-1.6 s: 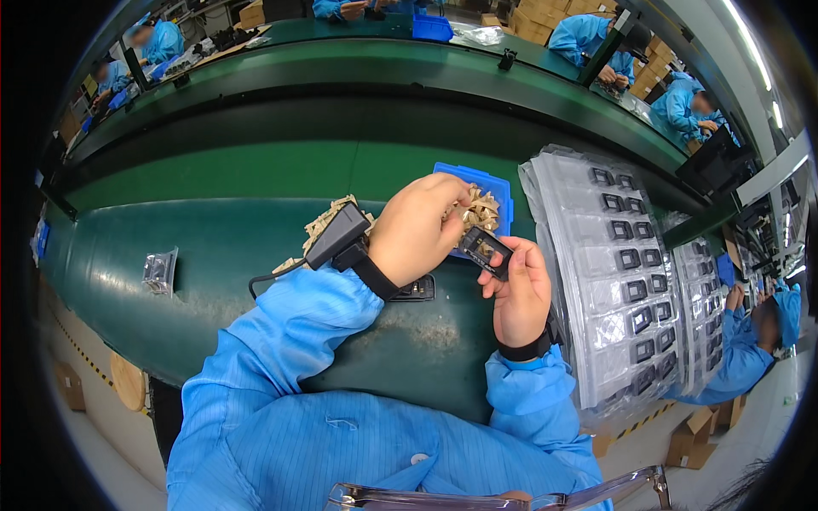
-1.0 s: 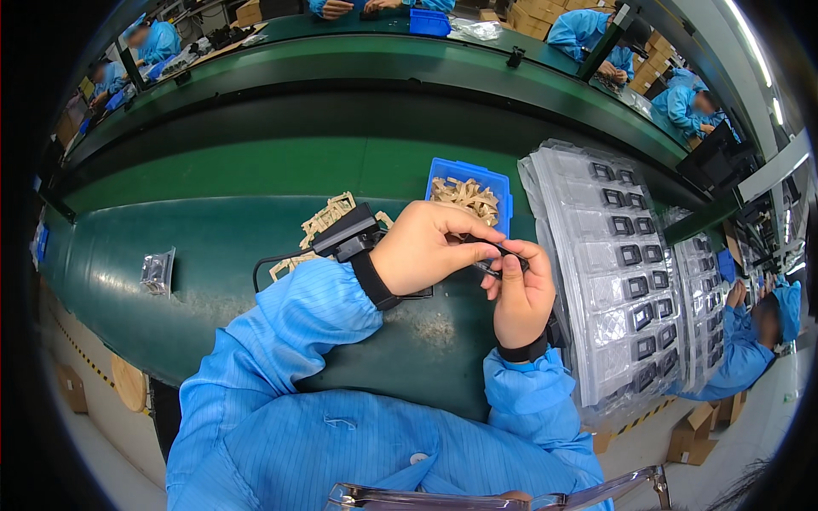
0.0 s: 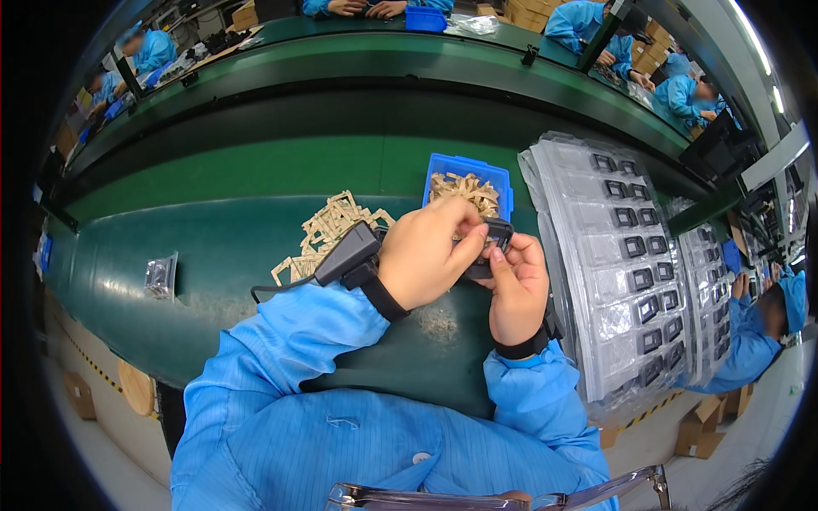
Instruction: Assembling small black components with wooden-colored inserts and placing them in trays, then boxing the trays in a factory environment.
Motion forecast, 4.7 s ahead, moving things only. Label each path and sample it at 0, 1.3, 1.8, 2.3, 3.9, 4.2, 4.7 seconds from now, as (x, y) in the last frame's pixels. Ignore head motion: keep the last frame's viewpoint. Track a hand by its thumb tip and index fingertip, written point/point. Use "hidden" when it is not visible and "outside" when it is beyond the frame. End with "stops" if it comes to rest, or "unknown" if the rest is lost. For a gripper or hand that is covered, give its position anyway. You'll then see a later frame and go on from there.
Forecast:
black plastic housing: (491, 245) (491, 229) (490, 245) (484, 241) (480, 264) (486, 256) (473, 259)
left hand: (481, 232)/(470, 225) (478, 258)/(489, 237) (475, 257)/(483, 239) (448, 198)/(446, 193) (485, 250)/(465, 242) (473, 240)/(471, 248) (379, 275)/(394, 206)
right hand: (492, 251)/(495, 229) (484, 266)/(500, 229) (480, 271)/(492, 234) (490, 262)/(498, 237) (505, 254)/(488, 238) (512, 249)/(501, 232) (489, 246)/(487, 242)

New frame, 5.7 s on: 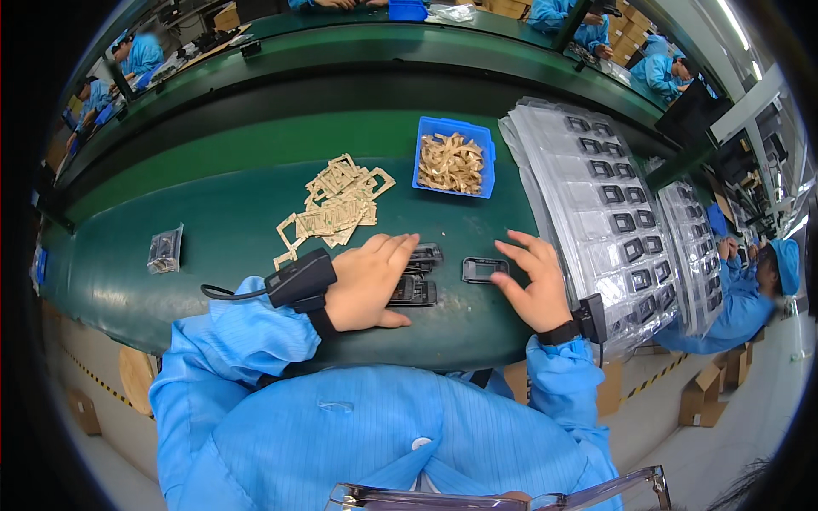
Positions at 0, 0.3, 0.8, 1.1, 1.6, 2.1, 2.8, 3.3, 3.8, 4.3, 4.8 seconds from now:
black plastic housing: (484, 270) (487, 265) (407, 288) hidden hidden hidden hidden hidden hidden hidden hidden
large stack of black housings: (421, 257) (417, 263) (347, 218) (397, 134) (578, 101) (565, 106) (592, 138) (596, 183) (559, 121) (586, 124) (625, 256)
small stack of black housings: (413, 293) (413, 293) (394, 293) (394, 307) (672, 273) (605, 181) (606, 210) (607, 250) (602, 256) (632, 242) (628, 302)
left hand: (404, 310)/(414, 238) (410, 307)/(417, 244) (375, 252)/(367, 214) (427, 181)/(421, 139) (574, 120)/(563, 96) (553, 122)/(547, 109) (576, 151)/(573, 135) (578, 204)/(575, 179) (542, 132)/(536, 115) (571, 141)/(568, 127) (602, 276)/(602, 244)
right hand: (504, 267)/(513, 240) (493, 283)/(490, 246) (423, 307)/(412, 266) (413, 325)/(405, 282) (646, 306)/(650, 267) (595, 201)/(601, 177) (599, 223)/(595, 198) (607, 251)/(595, 239) (607, 260)/(595, 244) (621, 261)/(621, 233) (620, 317)/(618, 283)

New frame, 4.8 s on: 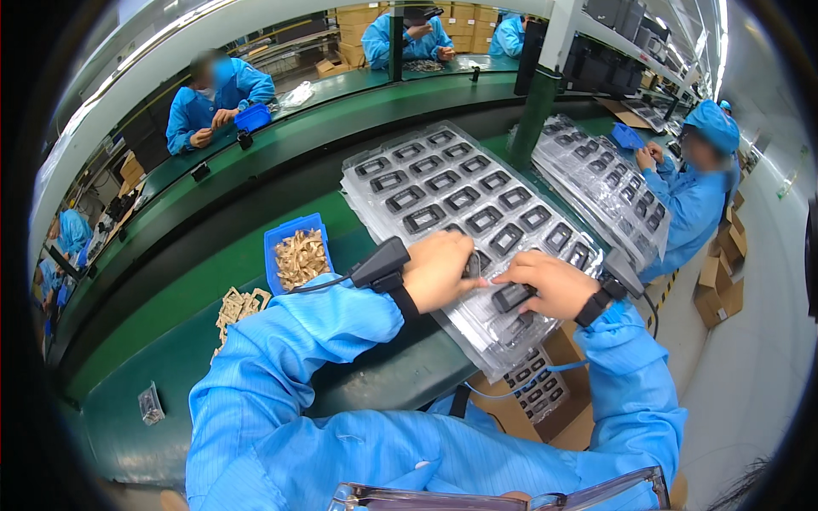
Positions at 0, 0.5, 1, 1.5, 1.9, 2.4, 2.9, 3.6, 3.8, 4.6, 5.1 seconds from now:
large stack of black housings: (470, 262) (530, 307) hidden hidden hidden hidden hidden hidden hidden hidden hidden
small stack of black housings: (513, 296) (551, 289) hidden hidden hidden hidden hidden hidden hidden hidden hidden
clear plastic tray of black housings: (465, 226) (465, 226) (474, 231) (471, 226) (470, 223) (474, 224) (476, 219) (582, 238) (645, 303) (608, 428) (624, 400)
black plastic housing: hidden hidden hidden hidden hidden hidden hidden hidden hidden (554, 360) (559, 334)
left hand: (480, 283)/(464, 254) (527, 327)/(515, 312) (393, 156)/(378, 150) (367, 153)/(360, 153) (352, 149)/(354, 150) (354, 152)/(358, 147) (358, 153)/(360, 154) (430, 130)/(434, 132) (526, 178)/(531, 183) (560, 371)/(559, 361) (570, 354)/(572, 343)
right hand: (526, 309)/(500, 281) (559, 297)/(559, 283) (574, 317)/(573, 314) (575, 309)/(575, 307) (556, 295)/(554, 294) (563, 295)/(555, 293) (556, 292)/(562, 292) (661, 373)/(672, 365) (685, 444)/(695, 431) (618, 502)/(631, 495) (641, 472)/(652, 466)

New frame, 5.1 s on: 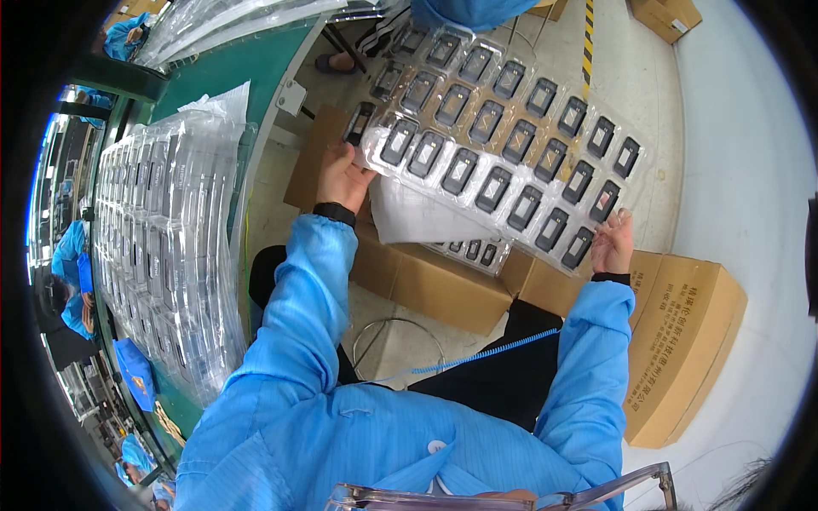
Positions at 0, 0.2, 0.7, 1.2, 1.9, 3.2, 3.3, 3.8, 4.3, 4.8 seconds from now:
clear plastic tray of black housings: (489, 143) (500, 140) (492, 167) (488, 180) (492, 139) (493, 161) (495, 159) (516, 176) (515, 203) (520, 205)
black plastic housing: (359, 123) (356, 123) (366, 163) (374, 180) (368, 95) hidden hidden (388, 124) (388, 131) (388, 141)
black plastic housing: hidden hidden hidden hidden hidden hidden hidden (622, 197) (630, 218) (628, 219)
left hand: (351, 149)/(346, 135) (351, 148)/(346, 132) (359, 176)/(353, 164) (368, 191)/(362, 180) (335, 163)/(329, 150) (360, 193)/(352, 179) (364, 184)/(358, 166) (399, 164)/(402, 165) (390, 152)/(398, 147) (391, 151)/(387, 145)
right hand: (605, 228)/(620, 212) (606, 230)/(620, 211) (589, 233)/(601, 214) (580, 238)/(591, 224) (609, 225)/(623, 208) (604, 239)/(618, 223) (608, 247)/(623, 232) (607, 266)/(619, 252) (610, 274)/(621, 257) (612, 274)/(620, 262)

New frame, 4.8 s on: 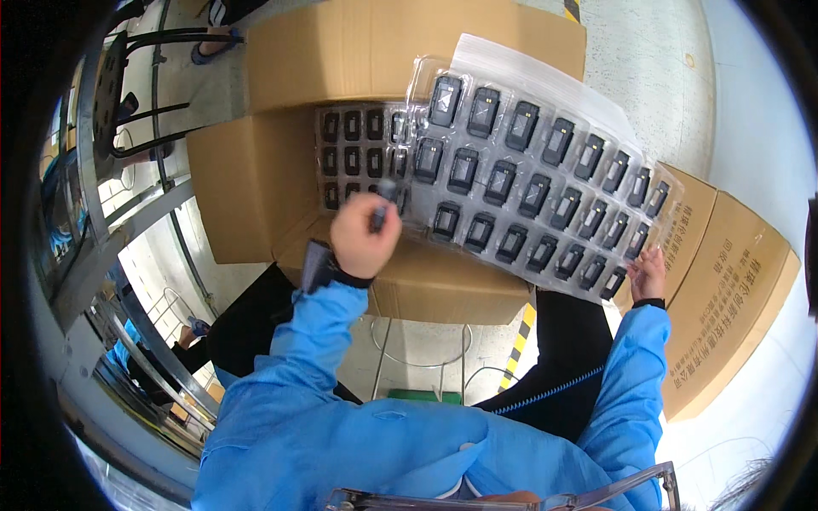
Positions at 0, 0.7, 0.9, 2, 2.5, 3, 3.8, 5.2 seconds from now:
clear plastic tray of black housings: (537, 185) (530, 180) (531, 181) (411, 164) (412, 167) (418, 168) (404, 164) (404, 164)
black plastic housing: (382, 204) (407, 201) (404, 206) (321, 212) hidden hidden hidden hidden
black plastic housing: (657, 198) (651, 196) (654, 199) (514, 138) (493, 140) (487, 142) (476, 134) (494, 136)
left hand: (387, 202)/(380, 199) (415, 160)/(414, 152) (413, 165)/(420, 166) (318, 178)/(307, 193) (331, 181)/(308, 186) (362, 212)/(327, 177) (470, 172)/(474, 149) (430, 190)/(434, 176)
right hand: (641, 260)/(648, 244) (635, 250)/(642, 243) (637, 251)/(643, 244) (517, 195)/(527, 186) (501, 208)/(523, 180) (502, 216)/(525, 190) (434, 349)/(439, 328) (379, 355)/(383, 347)

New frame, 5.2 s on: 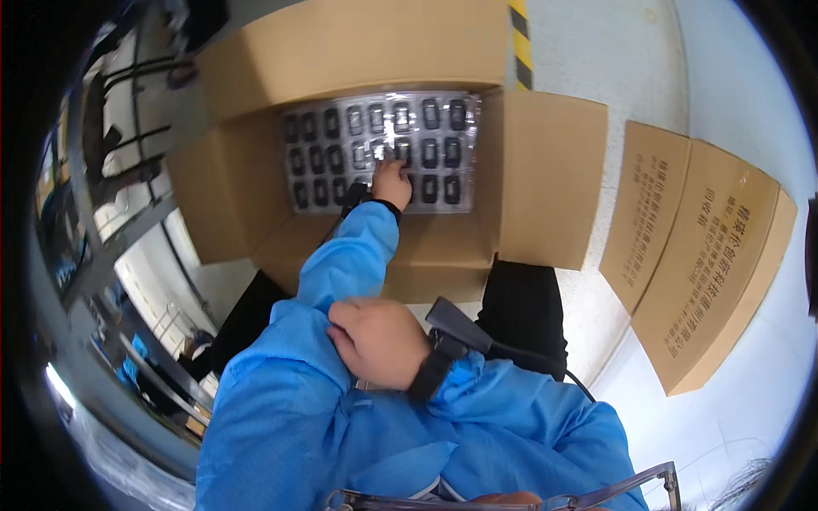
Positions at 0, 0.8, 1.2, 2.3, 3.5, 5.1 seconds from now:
left hand: (399, 175)/(403, 161) outside outside (318, 433)/(283, 426) (296, 455)/(287, 455) (277, 426)/(273, 424)
right hand: (335, 330)/(339, 323) outside (318, 484)/(313, 479) (270, 476)/(263, 479) (112, 325)/(109, 337) unknown

